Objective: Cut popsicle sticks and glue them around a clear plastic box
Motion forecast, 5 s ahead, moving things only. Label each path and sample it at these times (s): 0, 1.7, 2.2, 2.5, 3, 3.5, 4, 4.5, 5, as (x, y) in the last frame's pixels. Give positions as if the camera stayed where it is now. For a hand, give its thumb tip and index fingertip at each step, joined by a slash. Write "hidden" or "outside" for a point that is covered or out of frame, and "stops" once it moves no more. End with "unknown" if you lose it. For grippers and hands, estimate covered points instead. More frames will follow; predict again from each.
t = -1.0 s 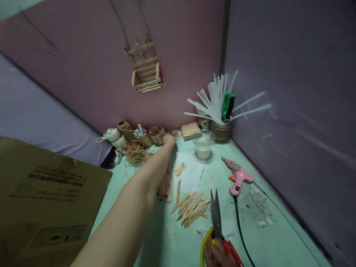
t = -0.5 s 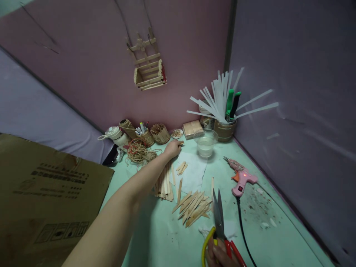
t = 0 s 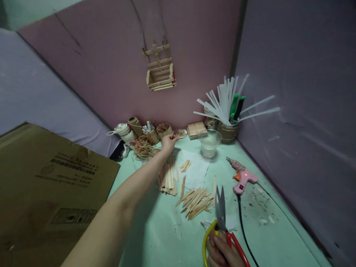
red and yellow handled scissors: (222, 226) hidden hidden hidden outside (256, 266) (254, 250) (250, 246) (245, 251)
bunch of cut wooden stick slivers: (196, 202) (196, 202) (196, 202) (196, 202) (196, 202) (196, 202) (199, 202) (203, 201) (202, 212)
small wood scraps: hidden (177, 147) (177, 165) (188, 195) outside hidden hidden hidden hidden
left hand: (179, 138)/(180, 140) (178, 150)/(180, 143) (179, 159)/(182, 161) (187, 203)/(192, 207) outside (186, 194)/(185, 190) (184, 192)/(188, 193) (197, 213)/(197, 200) (195, 209)/(198, 206)

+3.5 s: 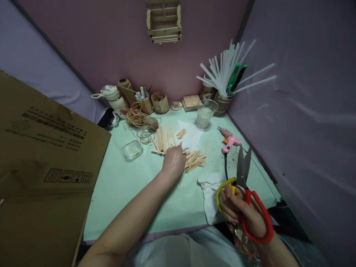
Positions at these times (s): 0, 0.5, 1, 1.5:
red and yellow handled scissors: (241, 184) (238, 179) (234, 179) (230, 181)
bunch of cut wooden stick slivers: (194, 159) (194, 159) (196, 159) (196, 166)
left hand: (183, 154)/(181, 152) (181, 152)/(183, 154) (192, 167)/(191, 159) (190, 164)/(192, 163)
right hand: (232, 193)/(231, 201) (230, 188)/(228, 195) (226, 187)/(227, 197) (224, 191)/(222, 198)

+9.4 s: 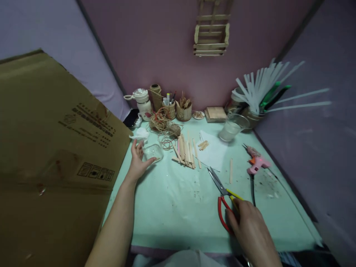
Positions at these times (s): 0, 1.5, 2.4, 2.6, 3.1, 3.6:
pink hot glue gun: (258, 162) (254, 158) (236, 162) (222, 169) (233, 183) (264, 182)
clear plastic box: (152, 153) (153, 159) (152, 161) (151, 161) (149, 169) (177, 187)
left hand: (155, 157)/(136, 139) (154, 160)/(134, 140) (154, 159)/(133, 140) (153, 160)/(132, 140) (152, 169)/(129, 147) (178, 199)/(162, 168)
right hand: (229, 207)/(230, 204) (258, 150)/(262, 152) (236, 174)/(237, 173) (224, 184)/(223, 184) (230, 200)/(237, 202) (254, 192)/(259, 193)

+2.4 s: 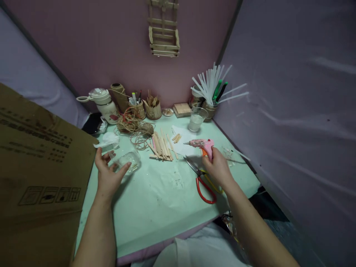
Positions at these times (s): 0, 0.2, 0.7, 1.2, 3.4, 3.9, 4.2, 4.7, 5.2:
red and yellow handled scissors: (199, 174) (199, 174) (199, 174) (199, 174) (236, 108) (226, 84) (216, 90) (216, 99) (216, 99)
pink hot glue gun: (205, 146) (194, 154) (203, 162) (223, 154) hidden hidden hidden (182, 170) (204, 165)
clear plastic box: (128, 164) (127, 164) (126, 172) (159, 181) stops
left hand: (130, 162)/(101, 147) (130, 163)/(99, 147) (130, 172)/(97, 154) (162, 192)/(141, 168) unknown
right hand: (206, 156)/(206, 155) (198, 165)/(198, 165) (204, 176)/(209, 175) (218, 163)/(222, 164) (243, 120)/(246, 119) (233, 79)/(230, 79) (214, 87)/(216, 81) (243, 126)/(238, 124) (198, 173)/(193, 178)

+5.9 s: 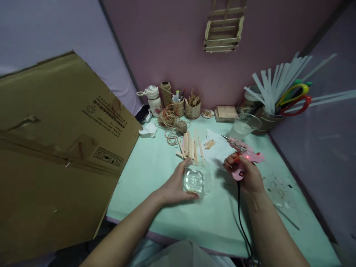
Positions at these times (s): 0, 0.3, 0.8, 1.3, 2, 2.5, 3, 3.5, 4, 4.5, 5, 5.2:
pink hot glue gun: (245, 155) (247, 154) (246, 154) (243, 154) (242, 155) (240, 155) (244, 154) (242, 155) (251, 163) (261, 193) (247, 205) (254, 200)
clear plastic box: (194, 181) (204, 181) stops
small pink craft knife: hidden hidden hidden (179, 146) (175, 113) (175, 92) hidden hidden hidden hidden hidden hidden
single popsicle stick: hidden hidden hidden hidden (173, 152) (173, 152) (173, 152) (176, 159) (180, 167) stops
left hand: (198, 197)/(189, 158) (198, 191)/(195, 158) (187, 152)/(190, 143) (176, 146)/(176, 147) (173, 111)/(173, 113) (176, 93)/(175, 94) (177, 138)/(176, 139) (169, 150)/(171, 152) (182, 159)/(179, 159) (179, 165)/(179, 162) (181, 170)/(180, 164) (181, 168)/(181, 163)
right hand: (238, 155)/(233, 158) (240, 155)/(236, 158) (240, 155)/(234, 158) (237, 156)/(231, 158) (234, 156)/(229, 159) (233, 157)/(226, 161) (235, 156)/(230, 159) (233, 156)/(229, 159) (243, 164)/(238, 166) (250, 193)/(246, 195) (235, 205)/(233, 205) (235, 198)/(234, 195)

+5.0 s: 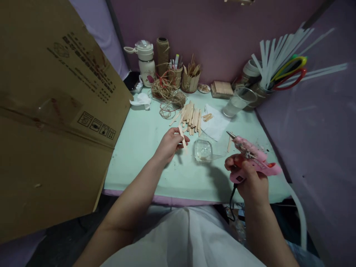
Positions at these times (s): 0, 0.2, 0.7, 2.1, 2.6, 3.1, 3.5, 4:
pink hot glue gun: (253, 158) (258, 154) (246, 143) (202, 175) (203, 173) (204, 171) (204, 169) (208, 174)
single popsicle stick: (183, 139) (181, 138) (179, 131) (179, 135) (179, 145) (181, 149) (182, 151) (183, 152)
left hand: (185, 139)/(183, 133) (184, 137)/(184, 132) (180, 122)/(186, 120) (180, 125)/(179, 120) (178, 132)/(179, 127) (182, 138)/(183, 133) (185, 141)/(185, 136) (185, 141)/(187, 137)
right hand: (243, 160)/(238, 161) (241, 155)/(237, 154) (234, 142)/(230, 142) (195, 179)/(187, 170) unknown

